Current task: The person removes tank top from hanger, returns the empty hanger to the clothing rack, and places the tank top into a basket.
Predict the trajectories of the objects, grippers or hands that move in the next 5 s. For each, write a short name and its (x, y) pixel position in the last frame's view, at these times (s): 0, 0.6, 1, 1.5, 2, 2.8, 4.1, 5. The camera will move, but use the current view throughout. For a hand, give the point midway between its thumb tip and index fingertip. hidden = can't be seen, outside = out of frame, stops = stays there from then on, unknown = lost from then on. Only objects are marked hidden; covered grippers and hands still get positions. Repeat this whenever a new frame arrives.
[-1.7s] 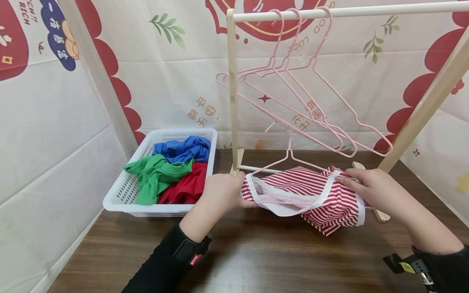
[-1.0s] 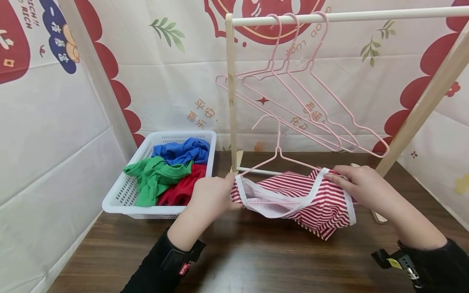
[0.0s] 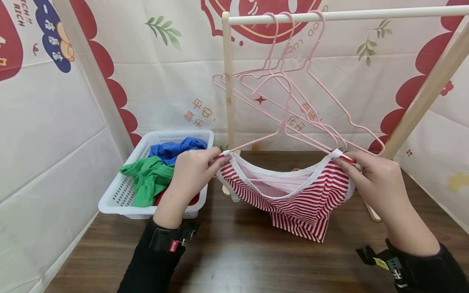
red and white striped tank top: (291, 200) (285, 199) (285, 198) (285, 199) (284, 197) (284, 189) (285, 194) (285, 196)
pink wire hanger: (284, 153) (287, 147) (304, 155) (308, 156) (320, 153) (323, 148) (315, 158) (314, 156)
left hand: (229, 161) (231, 150) (243, 157) (247, 156) (235, 144) (217, 137) (247, 151) (245, 155)
right hand: (347, 159) (334, 147) (319, 150) (327, 152) (340, 145) (353, 140) (332, 150) (332, 151)

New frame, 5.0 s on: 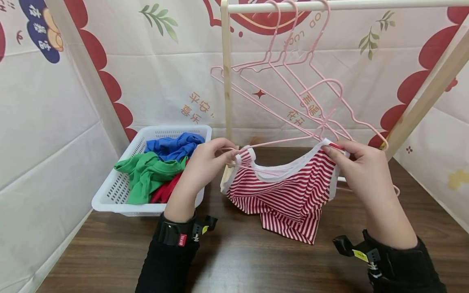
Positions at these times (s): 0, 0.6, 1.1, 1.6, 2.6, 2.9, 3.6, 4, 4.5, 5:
pink wire hanger: (315, 153) (298, 146) (276, 134) (263, 132) (230, 129) (222, 121) (231, 131) (241, 136) (254, 138) (259, 136)
left hand: (245, 152) (228, 142) (206, 135) (193, 133) (164, 137) (162, 137) (167, 139) (175, 140) (187, 142) (190, 141)
right hand: (333, 148) (331, 153) (332, 152) (329, 155) (332, 158) (333, 158) (330, 156) (325, 160) (327, 163) (340, 165)

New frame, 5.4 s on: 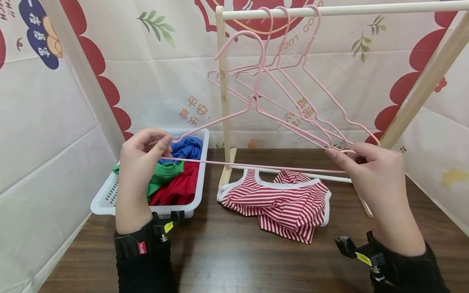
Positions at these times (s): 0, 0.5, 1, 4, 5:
pink wire hanger: (252, 133) (262, 138) (288, 140) (361, 90) (329, 96)
left hand: (178, 137) (181, 138) (200, 134) (262, 168) (266, 170)
right hand: (340, 157) (354, 161) (378, 160) (423, 128) (391, 126)

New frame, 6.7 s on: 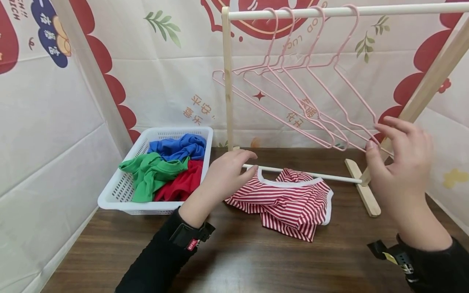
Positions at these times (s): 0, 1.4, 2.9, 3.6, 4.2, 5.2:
red and white striped tank top: (283, 201) (285, 202) (286, 200) (272, 188) (250, 174) (276, 198)
left hand: (264, 164) (276, 192) (274, 201) (263, 166) (248, 150) (282, 177)
right hand: (381, 133) (318, 194) (318, 194) (325, 188) (323, 184) (310, 186)

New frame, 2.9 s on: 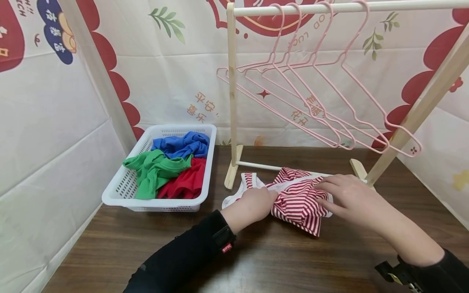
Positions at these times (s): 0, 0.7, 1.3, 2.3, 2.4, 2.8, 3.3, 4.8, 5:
red and white striped tank top: (289, 199) (275, 188) (253, 173) (279, 197) (280, 200) (282, 200) (273, 194) (231, 142) (218, 136)
left hand: (277, 200) (266, 165) (252, 149) (285, 177) (290, 181) (290, 197) (277, 184) (223, 122) (208, 117)
right hand: (322, 194) (330, 189) (328, 184) (314, 186) (314, 186) (314, 186) (318, 185) (309, 167) (308, 167)

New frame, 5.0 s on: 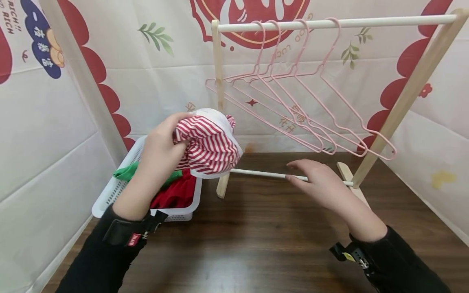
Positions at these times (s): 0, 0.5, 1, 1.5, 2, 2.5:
red and white striped tank top: (207, 144) (176, 137) (163, 133) (157, 141) (164, 150) hidden
left hand: (196, 126) (165, 121) (150, 119) (148, 127) (161, 137) unknown

